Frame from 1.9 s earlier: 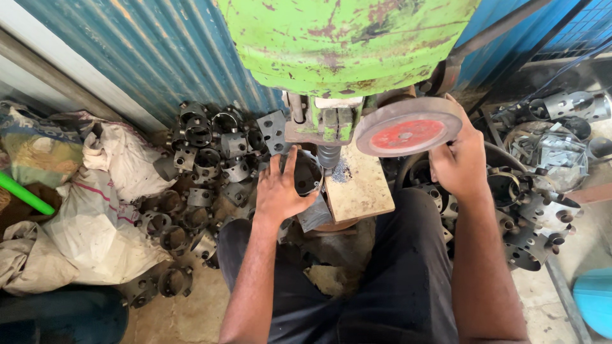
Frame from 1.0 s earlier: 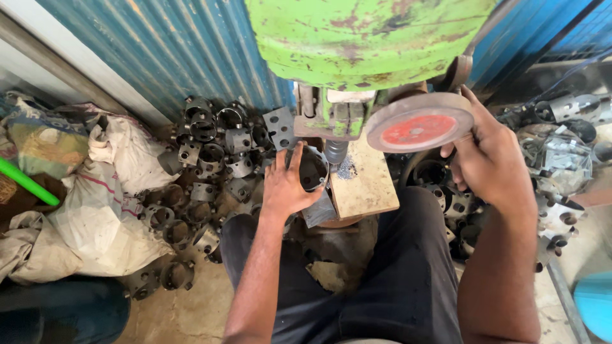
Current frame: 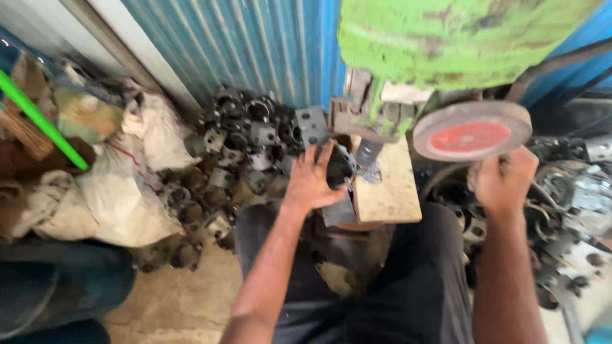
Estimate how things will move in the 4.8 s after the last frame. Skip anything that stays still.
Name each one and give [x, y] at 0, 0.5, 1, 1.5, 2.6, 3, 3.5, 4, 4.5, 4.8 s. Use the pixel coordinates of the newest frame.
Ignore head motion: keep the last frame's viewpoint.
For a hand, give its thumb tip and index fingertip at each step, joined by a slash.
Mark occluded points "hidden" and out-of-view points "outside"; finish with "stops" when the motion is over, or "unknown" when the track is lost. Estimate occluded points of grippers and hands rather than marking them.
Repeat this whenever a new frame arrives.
drill press feed handle: [512, 97] [525, 99] [531, 90] [529, 99] [521, 101] [520, 99] [518, 95] [522, 87] stops
left hand: [344, 189]/[330, 138] [350, 193]/[325, 141] [346, 202]/[339, 145] [351, 190]/[326, 142] stops
right hand: [491, 137]/[472, 150] [567, 144]/[580, 105] outside outside/[595, 116] [552, 149]/[536, 150] [550, 152]/[536, 154] [509, 161]/[512, 139] [492, 132]/[477, 122] [513, 132]/[495, 111] [490, 132]/[480, 121]

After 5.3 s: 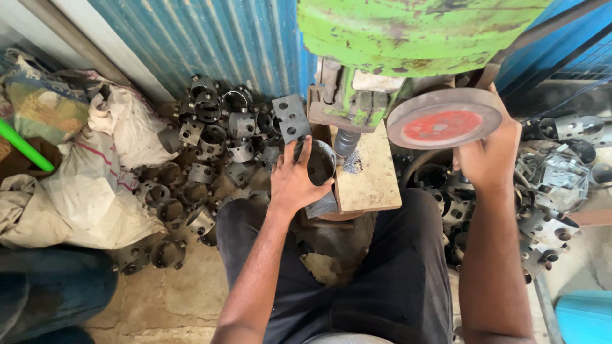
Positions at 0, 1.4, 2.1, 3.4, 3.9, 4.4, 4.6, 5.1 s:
drill press feed handle: [489, 76] [495, 63] [486, 69] stops
left hand: [329, 183]/[307, 136] [331, 182]/[308, 134] [327, 184]/[306, 135] [324, 184]/[310, 132] [327, 194]/[318, 140] [334, 171]/[297, 130] [328, 182]/[309, 130] [327, 183]/[310, 133]
right hand: [463, 116]/[453, 102] [471, 114]/[509, 68] [453, 129]/[501, 77] [493, 124]/[495, 89] [503, 109]/[500, 77] [503, 106]/[483, 65] [506, 115]/[484, 61] [496, 116]/[481, 77]

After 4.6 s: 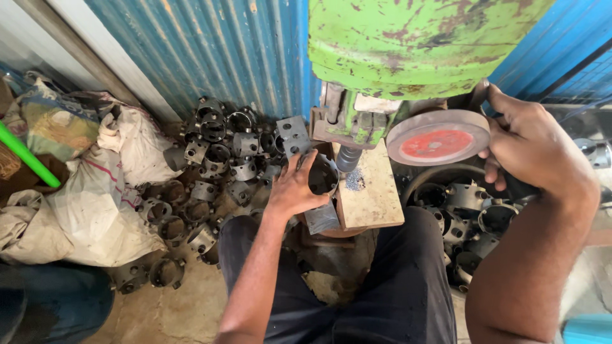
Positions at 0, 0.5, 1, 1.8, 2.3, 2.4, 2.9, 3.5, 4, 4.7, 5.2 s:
right hand: [497, 135]/[474, 87] [488, 136]/[472, 101] [481, 137]/[465, 110] [481, 140]/[467, 117] [461, 136]/[451, 128] [470, 141]/[456, 115] [485, 136]/[465, 121] [461, 140]/[450, 144] [461, 146]/[449, 147] [458, 152]/[444, 153] [458, 152]/[445, 153]

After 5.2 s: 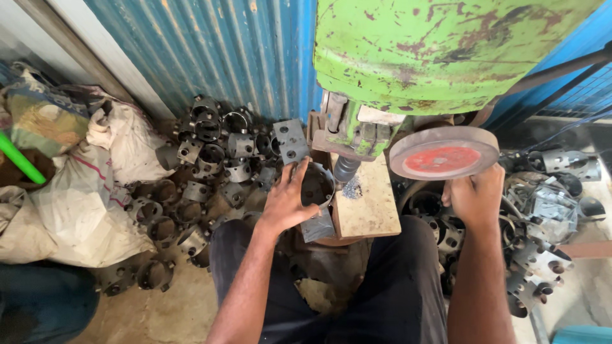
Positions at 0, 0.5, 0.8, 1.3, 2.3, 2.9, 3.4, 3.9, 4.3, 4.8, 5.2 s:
metal ring clamp with holes: [314, 185] [315, 186] [314, 185] [314, 185] [187, 161] hidden hidden [153, 183] stops
metal ring clamp with holes: [542, 261] [542, 261] [542, 261] [542, 261] [542, 261] [542, 261] [550, 260] [489, 259] [334, 219] [316, 196] [313, 194]
drill press feed handle: [484, 113] [485, 114] [484, 114] [484, 114] [490, 120] [479, 128] [482, 124] [485, 120] [489, 114] [488, 111] [487, 110]
left hand: [315, 209]/[304, 158] [322, 209]/[299, 158] [324, 209]/[301, 156] [322, 209]/[302, 156] [199, 166]/[176, 173] [481, 245]/[453, 173] [500, 270]/[501, 212] [530, 272]/[528, 225] [565, 291]/[553, 243] [549, 287]/[539, 238] [544, 285]/[532, 227]
right hand: [458, 166]/[445, 167] [460, 165]/[444, 168] [460, 163]/[444, 166] [446, 158]/[437, 159] [539, 149]/[520, 139] [481, 244]/[499, 221] [526, 258]/[562, 227] [470, 249]/[468, 245] [338, 249]/[343, 237] [301, 214]/[306, 201] [464, 213]/[465, 183]

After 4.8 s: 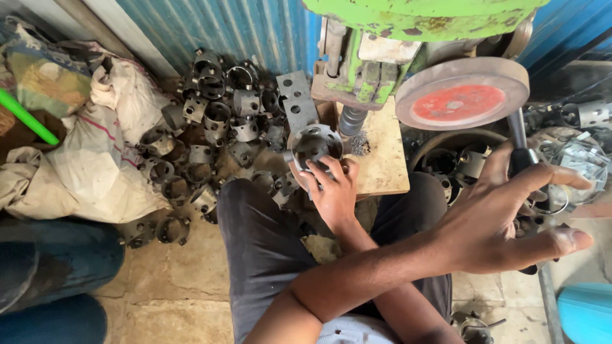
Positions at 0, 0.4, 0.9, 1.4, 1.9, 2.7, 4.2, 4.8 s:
metal ring clamp with holes: [316, 153] [313, 151] [312, 147] [319, 139] stops
drill press feed handle: [518, 46] [517, 46] [521, 46] [525, 49] [527, 45] [532, 43] [517, 58] [515, 57]
left hand: [564, 249]/[560, 196] [559, 246]/[553, 184] [357, 185]/[337, 149] [331, 162]/[311, 112] stops
right hand: [300, 172]/[305, 158] [477, 170]/[482, 137] [538, 95]/[526, 40] [522, 69]/[516, 25] [530, 93]/[525, 20] [508, 105]/[535, 22] [489, 111]/[470, 118] [484, 113]/[470, 118]

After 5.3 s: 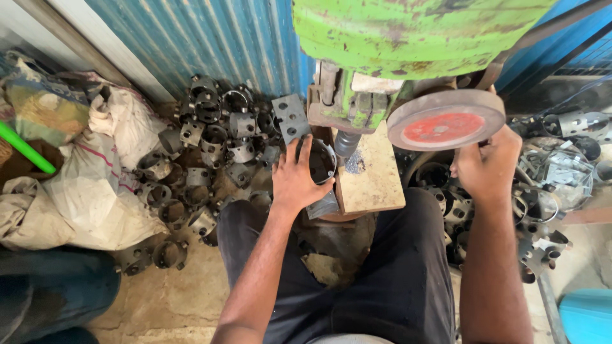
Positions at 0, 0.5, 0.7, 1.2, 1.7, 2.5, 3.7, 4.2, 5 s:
right hand: [467, 129]/[458, 125] [462, 128]/[466, 97] [462, 128]/[459, 103] [457, 130]/[450, 119] [558, 128]/[559, 68] [498, 113]/[487, 78] [497, 117]/[473, 94] [474, 129]/[459, 115] [463, 126]/[455, 124]

